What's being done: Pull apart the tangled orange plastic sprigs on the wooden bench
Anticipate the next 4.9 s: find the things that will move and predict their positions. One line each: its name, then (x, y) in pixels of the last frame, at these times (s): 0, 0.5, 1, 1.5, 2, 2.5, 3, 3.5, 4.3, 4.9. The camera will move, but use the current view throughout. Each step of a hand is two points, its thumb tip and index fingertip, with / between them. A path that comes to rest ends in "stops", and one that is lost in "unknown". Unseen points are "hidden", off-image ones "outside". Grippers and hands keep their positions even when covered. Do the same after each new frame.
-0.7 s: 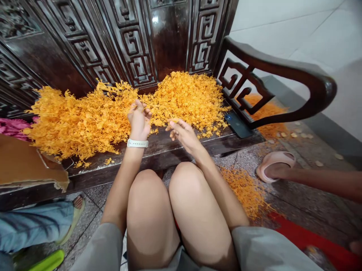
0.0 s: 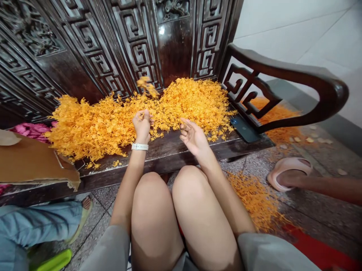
orange plastic sprig: (147, 98) (168, 129) (190, 133) (187, 141) (179, 143) (184, 135) (177, 132) (178, 133) (176, 133) (179, 134)
left hand: (148, 107)/(147, 114) (172, 118)/(170, 124) (192, 138)/(191, 130) (193, 133)/(191, 136) (175, 120)/(169, 127) (173, 117)/(178, 117) (180, 123)/(185, 118) (180, 125)/(182, 114) (186, 134)/(190, 120) (188, 131)/(184, 122)
right hand: (185, 122)/(180, 122) (206, 115)/(195, 119) (202, 117)/(191, 122) (206, 116)/(196, 132) (208, 116)/(204, 135) (218, 109)/(208, 109) (182, 124)/(185, 120) (186, 129)/(184, 117) (189, 123)/(190, 118) (192, 125)/(192, 121)

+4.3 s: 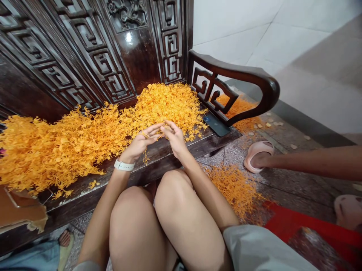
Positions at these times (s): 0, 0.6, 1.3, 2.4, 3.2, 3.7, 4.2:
orange plastic sprig: (150, 139) (154, 140) (154, 142) (129, 138) (148, 135) (153, 134) (136, 142)
left hand: (160, 139)/(162, 123) (161, 135)/(157, 126) (158, 128)/(159, 139) (123, 119)/(125, 126) (156, 138)/(156, 141) (147, 133)/(146, 138) (126, 119)/(133, 122)
right hand: (161, 127)/(162, 122) (165, 128)/(164, 124) (163, 128)/(164, 127) (216, 197)/(199, 191) (158, 126)/(162, 118) (166, 122)/(169, 128) (179, 113)/(169, 117)

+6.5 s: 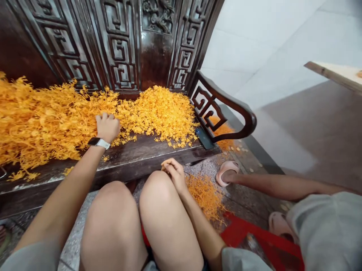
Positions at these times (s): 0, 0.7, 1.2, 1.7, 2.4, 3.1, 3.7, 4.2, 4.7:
orange plastic sprig: hidden hidden hidden hidden (122, 119) (135, 104) (172, 75) (210, 71) (200, 73)
left hand: (119, 123)/(118, 123) (124, 118)/(121, 116) (123, 106)/(115, 107) (120, 122)/(121, 120) (116, 131)/(115, 118) (115, 125)/(102, 112) (106, 127)/(102, 126) (117, 125)/(112, 116) (194, 88)/(187, 94)
right hand: (165, 164)/(163, 166) (173, 162)/(170, 165) (176, 164)/(173, 167) (173, 165)/(170, 167) (128, 125)/(128, 123) (142, 95)/(141, 96) (183, 70)/(187, 75) (230, 46)/(227, 54) (212, 63)/(220, 63)

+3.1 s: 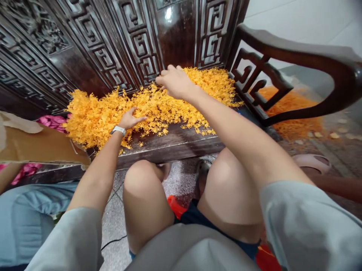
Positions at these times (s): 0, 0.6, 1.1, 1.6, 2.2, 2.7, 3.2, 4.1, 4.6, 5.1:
orange plastic sprig: (157, 96) (185, 54) (238, 25) (223, 35) (192, 41) (202, 58) (170, 24) (191, 67) (205, 78) (182, 53)
left hand: (146, 118)/(137, 109) (141, 120)/(139, 120) (147, 118)/(144, 111) (216, 59)/(208, 70) (203, 65)/(197, 78) (194, 71)/(188, 80) (177, 52)/(182, 57) (182, 87)/(181, 90) (189, 88)/(186, 90) (171, 77)/(172, 82)
right hand: (162, 86)/(162, 87) (199, 41)/(203, 46) outside (239, 11)/(258, 3) (200, 53)/(203, 58) (212, 49)/(215, 59) (210, 70)/(212, 72) (189, 78)/(192, 80) unknown

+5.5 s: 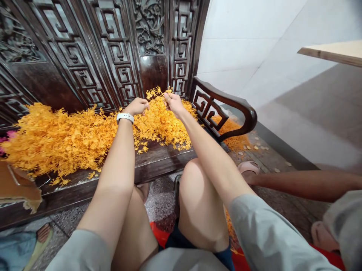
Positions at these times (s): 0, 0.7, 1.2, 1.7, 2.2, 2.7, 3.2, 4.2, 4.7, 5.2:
orange plastic sprig: (158, 95) (159, 83) (160, 101) (157, 92) (160, 96) (165, 89) (152, 82) (164, 90) (134, 85) (166, 91)
left hand: (148, 108)/(148, 109) (146, 91)/(147, 96) (150, 110)/(149, 112) (148, 105)/(147, 105) (150, 109)/(149, 110) (151, 105)/(149, 107) (155, 98)/(155, 100) (158, 92)/(156, 97) (138, 90)/(137, 96) (160, 96)/(162, 96)
right hand: (161, 89)/(164, 99) (177, 103)/(176, 105) (170, 89)/(170, 98) (173, 97)/(175, 101) (172, 82)/(172, 100) (164, 93)/(167, 102) (175, 101)/(177, 105) (167, 93)/(171, 98) (165, 104)/(170, 109) (163, 91)/(165, 96)

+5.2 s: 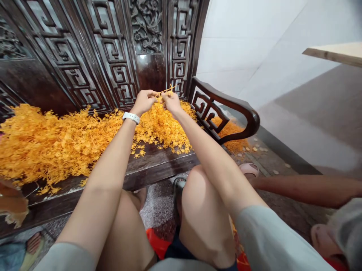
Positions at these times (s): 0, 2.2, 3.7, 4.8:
orange plastic sprig: (163, 93) (146, 88) (155, 85) (130, 85)
left hand: (157, 98)/(159, 99) (141, 69)/(146, 75) (157, 90)/(156, 99) (135, 92)/(137, 99)
right hand: (160, 93)/(162, 98) (167, 104)/(169, 97) (176, 83)/(180, 90) (170, 106)/(172, 102)

